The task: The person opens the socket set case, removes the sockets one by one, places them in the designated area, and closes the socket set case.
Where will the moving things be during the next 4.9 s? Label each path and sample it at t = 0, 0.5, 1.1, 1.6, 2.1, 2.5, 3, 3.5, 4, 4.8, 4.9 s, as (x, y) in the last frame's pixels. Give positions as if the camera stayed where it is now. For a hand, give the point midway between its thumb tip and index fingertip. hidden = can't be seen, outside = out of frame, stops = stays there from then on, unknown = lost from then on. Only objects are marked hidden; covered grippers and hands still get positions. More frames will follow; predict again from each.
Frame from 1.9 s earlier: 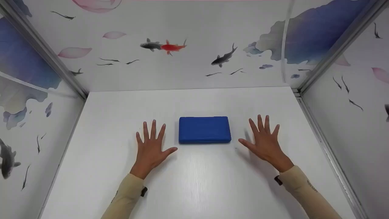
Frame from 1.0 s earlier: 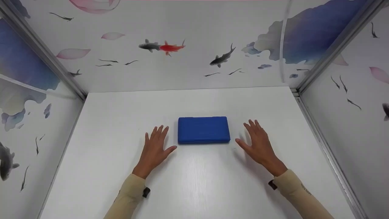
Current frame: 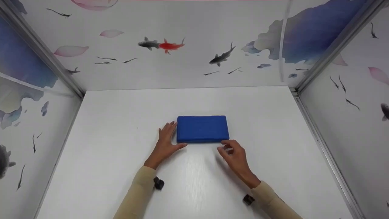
right hand: (222, 146) (212, 148) (212, 145) (216, 144) (222, 138) (213, 144) (208, 145) (209, 145) stops

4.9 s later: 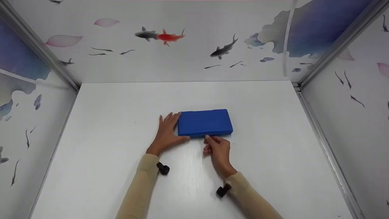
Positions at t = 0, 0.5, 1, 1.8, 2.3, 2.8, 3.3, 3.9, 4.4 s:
right hand: (208, 138) (208, 137) (209, 139) (209, 149) (210, 147) (224, 141) (237, 130) (234, 127) (235, 123)

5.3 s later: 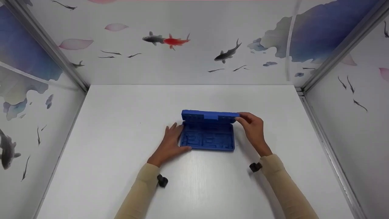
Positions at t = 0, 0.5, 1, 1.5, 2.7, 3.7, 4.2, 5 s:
right hand: (238, 116) (237, 112) (236, 109) (234, 106) (230, 112) (231, 112) (233, 111) (229, 107)

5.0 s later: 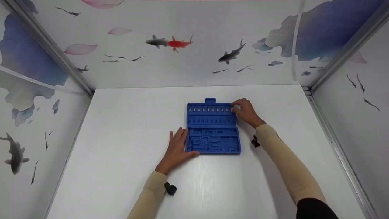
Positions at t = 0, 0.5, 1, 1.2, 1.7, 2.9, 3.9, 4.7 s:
small metal bit socket: (232, 109) (232, 109) (232, 109) (232, 109) (233, 109) (241, 107) (243, 120) (239, 122)
right hand: (234, 108) (234, 109) (234, 109) (234, 109) (235, 109) (237, 108) (245, 122) (237, 114)

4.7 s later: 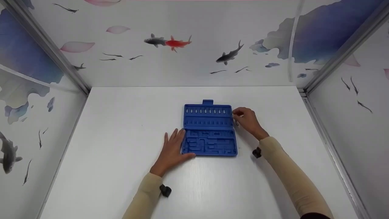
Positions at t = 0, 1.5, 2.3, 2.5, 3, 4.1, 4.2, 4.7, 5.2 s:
small metal bit socket: (224, 111) (224, 111) (231, 107) (235, 108) (255, 116) (243, 121) (243, 121) (241, 122) (240, 123)
right hand: (235, 115) (227, 111) (231, 107) (237, 109) (256, 117) (245, 123) (245, 124) (244, 124) (237, 114)

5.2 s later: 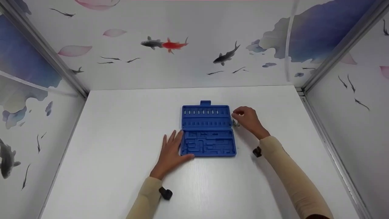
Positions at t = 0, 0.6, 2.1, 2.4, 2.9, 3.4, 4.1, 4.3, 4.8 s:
small metal bit socket: (218, 112) (218, 112) (217, 111) (225, 107) (244, 119) (244, 122) (243, 123) (244, 123) hidden
right hand: (235, 115) (221, 113) (221, 111) (227, 109) (245, 121) (246, 125) (247, 125) (247, 123) (235, 114)

